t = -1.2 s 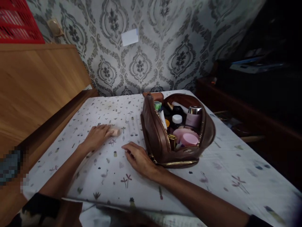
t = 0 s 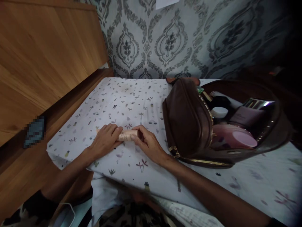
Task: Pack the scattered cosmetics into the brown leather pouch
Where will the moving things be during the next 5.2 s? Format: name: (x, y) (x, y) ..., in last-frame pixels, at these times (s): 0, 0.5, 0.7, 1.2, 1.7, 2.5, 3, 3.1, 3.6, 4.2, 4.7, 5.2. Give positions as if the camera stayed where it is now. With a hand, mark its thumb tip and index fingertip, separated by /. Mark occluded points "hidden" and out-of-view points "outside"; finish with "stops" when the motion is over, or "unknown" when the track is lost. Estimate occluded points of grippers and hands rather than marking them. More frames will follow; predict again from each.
peach cosmetic tube: (120, 136) (121, 134) (121, 134) (121, 135) (120, 135) (120, 136) (124, 136) (123, 134) (125, 132) (123, 129) (129, 121) (128, 123)
left hand: (122, 137)/(121, 131) (122, 134)/(121, 133) (122, 134)/(122, 133) (121, 133)/(121, 133) (120, 133)/(121, 134) (121, 131)/(122, 134) (122, 129)/(123, 130) (120, 128)/(122, 128) (118, 127)/(119, 126) (118, 128)/(119, 127) (126, 120)/(123, 119) (122, 119)/(122, 119)
right hand: (132, 135)/(132, 132) (133, 138)/(131, 132) (131, 137)/(133, 126) (135, 131)/(136, 136) (133, 134)/(133, 134) (130, 135)/(135, 143) (127, 139)/(128, 135) (128, 137)/(130, 133) (130, 129)/(134, 133) (138, 125)/(140, 132) (140, 126)/(142, 119) (141, 124)/(141, 122)

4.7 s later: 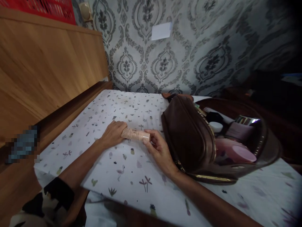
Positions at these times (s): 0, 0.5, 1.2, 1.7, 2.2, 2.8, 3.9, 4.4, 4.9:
peach cosmetic tube: (131, 134) (130, 135) (130, 136) (130, 137) (130, 137) (130, 137) (130, 136) (146, 133) (258, 119)
left hand: (127, 132)/(124, 131) (123, 131)/(123, 131) (123, 132)/(124, 132) (123, 132)/(124, 132) (121, 132)/(124, 133) (121, 129)/(124, 131) (120, 129)/(123, 131) (140, 119)/(145, 117) (180, 110)/(210, 95)
right hand: (144, 140)/(145, 132) (144, 137)/(143, 135) (148, 135)/(145, 138) (147, 136)/(144, 137) (143, 140)/(143, 141) (143, 139)/(144, 145) (141, 145)/(140, 137) (163, 144)/(152, 146) unknown

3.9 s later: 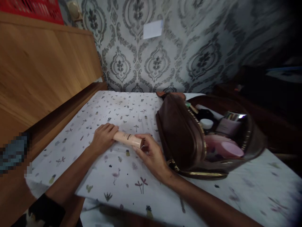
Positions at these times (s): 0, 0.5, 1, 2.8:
peach cosmetic tube: (123, 138) (137, 135) (236, 117) (196, 124)
left hand: (114, 132)/(117, 133) (131, 120)/(136, 119) (168, 110)/(194, 95) (217, 157)/(236, 160)
right hand: (134, 147)/(133, 139) (152, 146)/(143, 148) unknown

